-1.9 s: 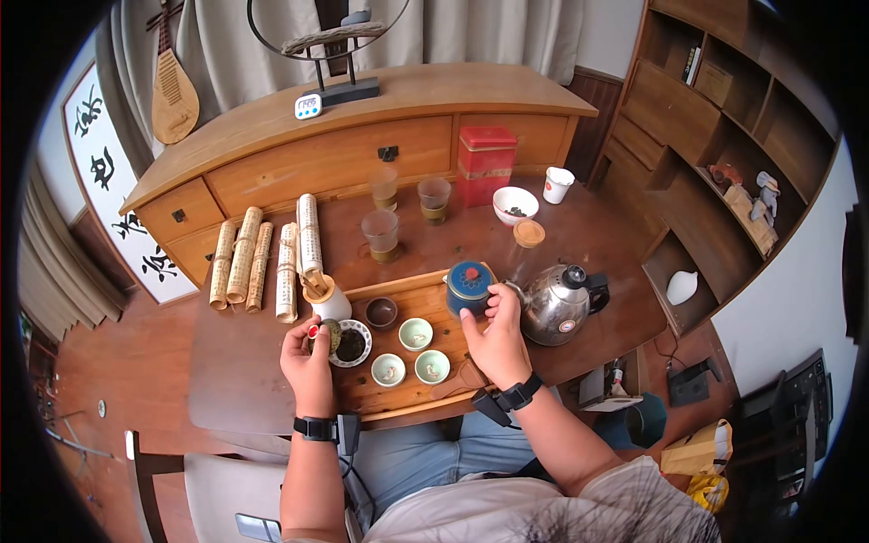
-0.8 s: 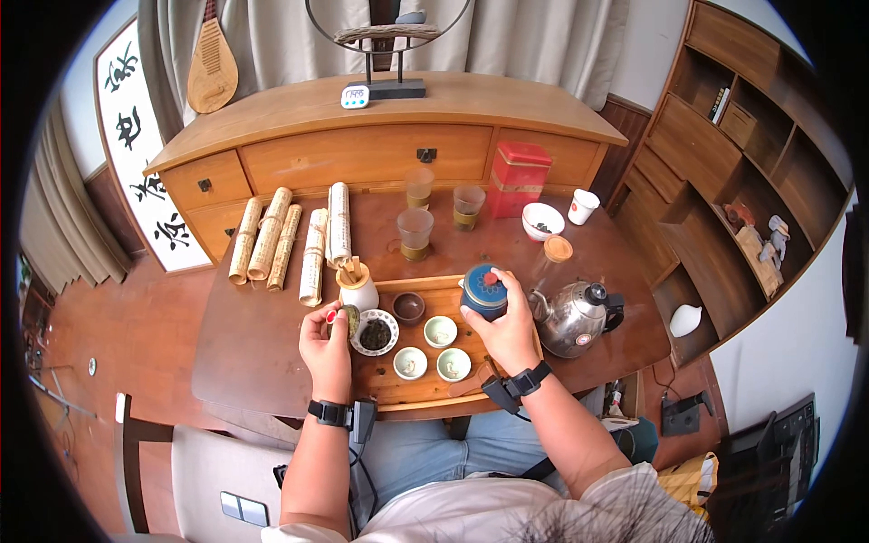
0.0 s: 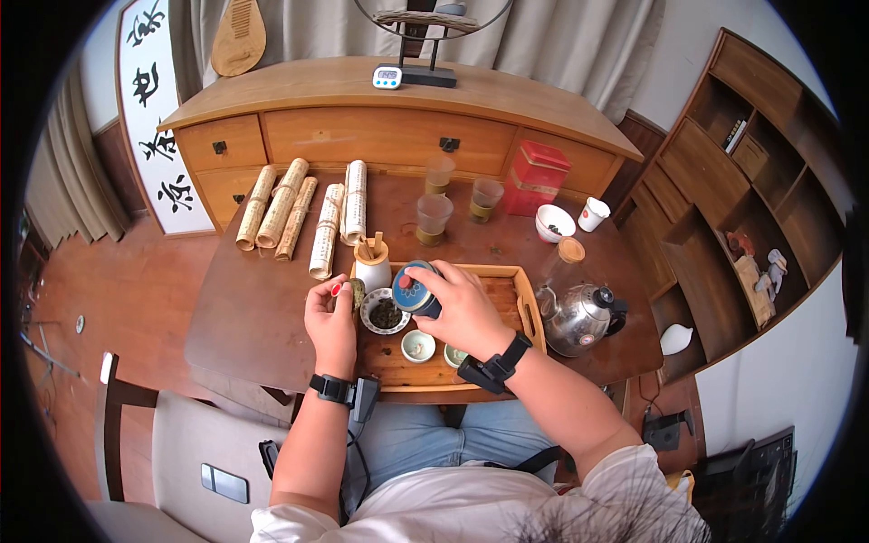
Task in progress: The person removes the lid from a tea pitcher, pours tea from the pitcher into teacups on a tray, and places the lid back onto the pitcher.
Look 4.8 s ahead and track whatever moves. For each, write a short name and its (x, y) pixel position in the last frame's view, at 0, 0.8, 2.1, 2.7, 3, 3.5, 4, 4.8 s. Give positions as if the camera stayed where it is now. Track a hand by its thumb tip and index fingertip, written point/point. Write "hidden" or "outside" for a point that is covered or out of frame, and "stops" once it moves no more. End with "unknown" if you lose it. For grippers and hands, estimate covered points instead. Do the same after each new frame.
blue ceramic lid with red knob: (411, 285) (399, 283) (501, 295) (503, 293) (503, 294) (519, 270) (523, 263) (507, 259)
blue ceramic tea pitcher: (425, 301) (410, 299) (516, 309) (519, 309) (512, 313) stops
right hand: (421, 317)/(412, 272) (418, 310)/(396, 280) (483, 316)/(511, 284) (490, 308)/(519, 276) (490, 308)/(516, 279) (501, 287)/(525, 259) (504, 277)/(525, 251) (489, 273)/(513, 249)

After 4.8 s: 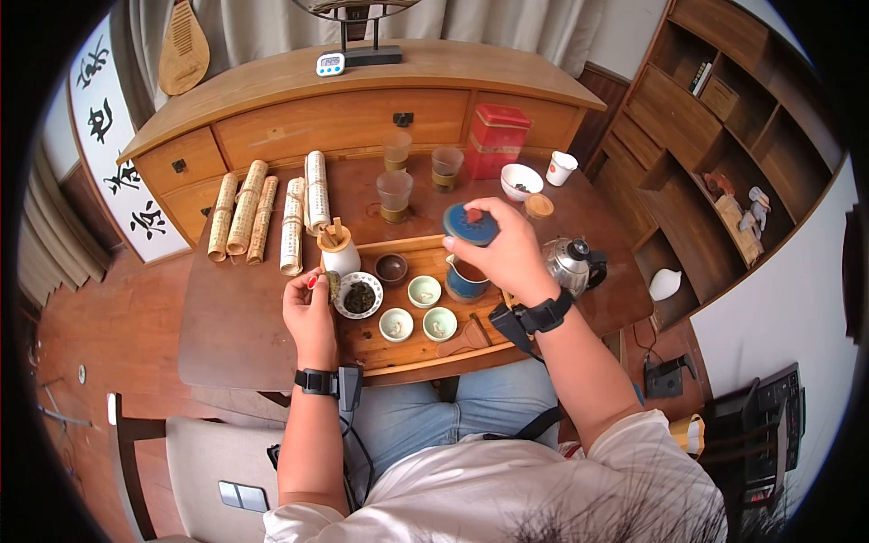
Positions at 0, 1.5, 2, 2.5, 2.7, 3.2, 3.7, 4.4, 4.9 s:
blue ceramic lid with red knob: (470, 224) (383, 253) stops
blue ceramic tea pitcher: (467, 278) (467, 278) (475, 269) (483, 268) (485, 266) (434, 260) (372, 270) stops
right hand: (451, 240)/(473, 213) (376, 274)/(386, 240) (468, 286)/(488, 244) (456, 291)/(485, 254) (458, 287)/(486, 250) (419, 294)/(441, 235) (392, 300)/(389, 238) (399, 295)/(385, 237) (400, 291)/(385, 234)

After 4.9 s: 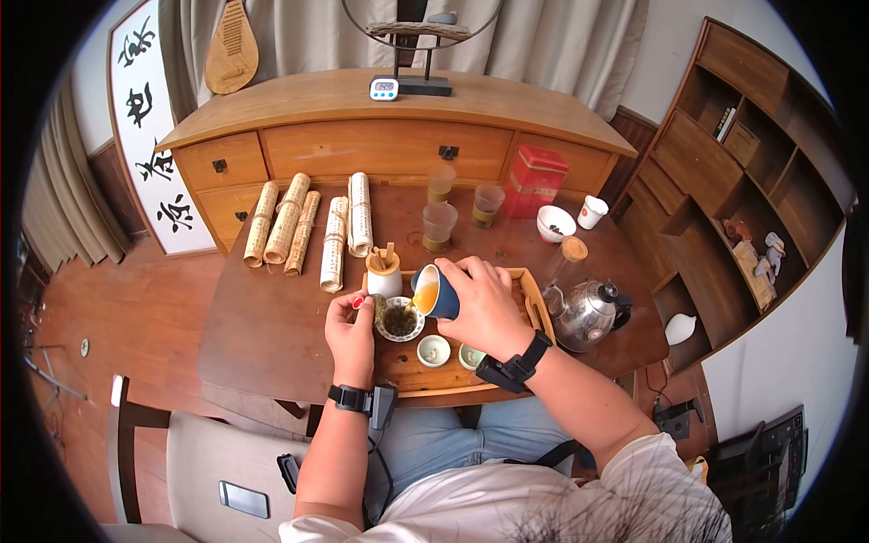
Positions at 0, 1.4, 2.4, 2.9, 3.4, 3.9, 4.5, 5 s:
blue ceramic tea pitcher: (436, 293) (491, 310) (493, 305) (504, 336) (500, 342) (500, 341) (500, 342) (495, 332)
right hand: (446, 319)/(439, 264) (500, 333)/(500, 284) (496, 332)/(499, 281) (514, 358)/(505, 311) (515, 362)/(499, 316) (516, 362)/(498, 317) (516, 363)/(497, 318) (508, 354)/(495, 303)

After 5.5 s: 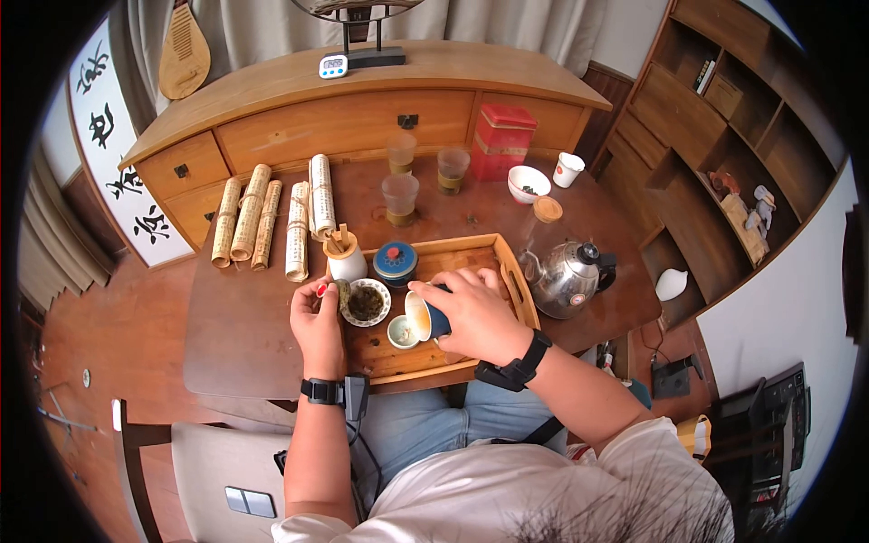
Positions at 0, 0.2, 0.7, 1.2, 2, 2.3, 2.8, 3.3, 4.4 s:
blue ceramic tea pitcher: (426, 316) (420, 318) (413, 320) (417, 318) (497, 288) (522, 280) (547, 278) (564, 281) (544, 273)
glass gaiwan lid with red knob: (337, 292) (337, 292) (337, 293) (337, 292) (339, 292) (335, 292) (457, 276) (496, 277) (363, 299)
left hand: (330, 287)/(326, 284) (330, 285)/(327, 281) (330, 286)/(326, 281) (330, 285)/(326, 281) (330, 286)/(326, 282) (328, 286)/(324, 280) (459, 274)/(449, 262) (503, 278)/(489, 263) (365, 295)/(351, 283)
right hand: (447, 334)/(415, 288) (445, 337)/(412, 292) (446, 331)/(410, 292) (447, 333)/(413, 290) (476, 314)/(496, 264) (478, 308)/(499, 260) stops

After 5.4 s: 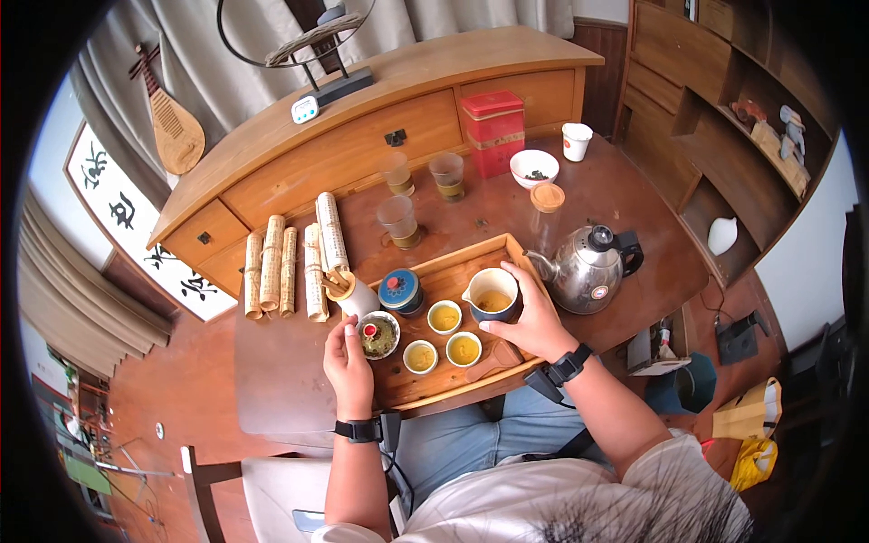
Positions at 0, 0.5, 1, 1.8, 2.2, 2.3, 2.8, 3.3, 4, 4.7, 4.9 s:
blue ceramic lid with red knob: (398, 288) (398, 288) (389, 291) (476, 255) (488, 279) (488, 279) (489, 273) (487, 273) (491, 278) (495, 276) (504, 250)
dark blue tea infuser insert: (405, 305) (405, 305) (426, 297) (475, 277) (480, 299) (480, 299) (480, 295) (479, 295) (479, 299) (482, 292) (482, 292)
right hand: (486, 325)/(502, 266) (411, 314)/(402, 282) (398, 312)/(391, 280) (473, 287)/(477, 243) (488, 307)/(489, 270) (488, 307)/(489, 271) (488, 303)/(493, 264) (488, 304)/(492, 264) (492, 309)/(494, 272) (490, 308)/(498, 269) (494, 287)/(506, 243)

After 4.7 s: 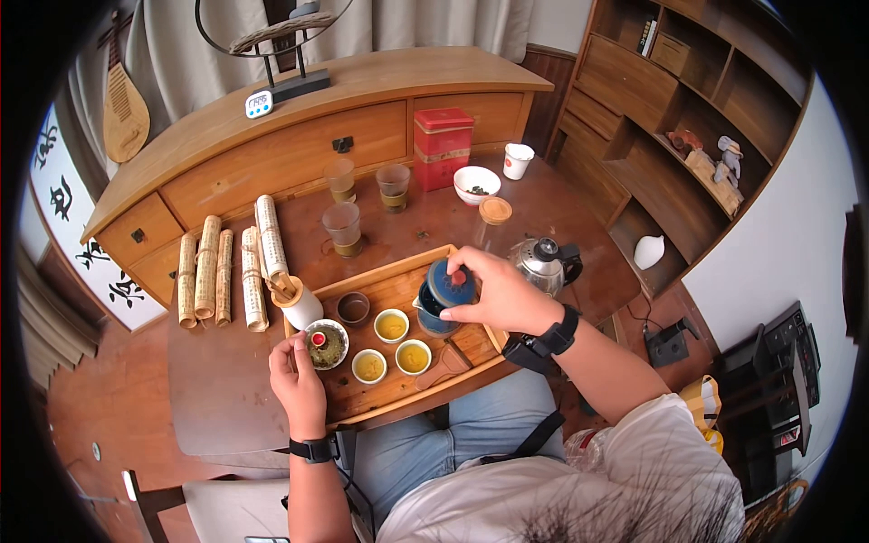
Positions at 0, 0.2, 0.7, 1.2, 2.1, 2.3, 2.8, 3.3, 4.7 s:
blue ceramic lid with red knob: (451, 282) (464, 257) (462, 247) (452, 268) (441, 293) (443, 293) (442, 294) (368, 287) (363, 279)
blue ceramic tea pitcher: (436, 312) (436, 312) (436, 312) (436, 312) (435, 312) (434, 314) (433, 314) (380, 299) (372, 293)
right hand: (448, 313)/(456, 275) (455, 291)/(467, 250) (449, 281)/(463, 237) (447, 302)/(450, 253) (438, 325)/(439, 284) (439, 326)/(440, 282) (430, 326)/(434, 283) (386, 307)/(364, 281) (376, 304)/(356, 275)

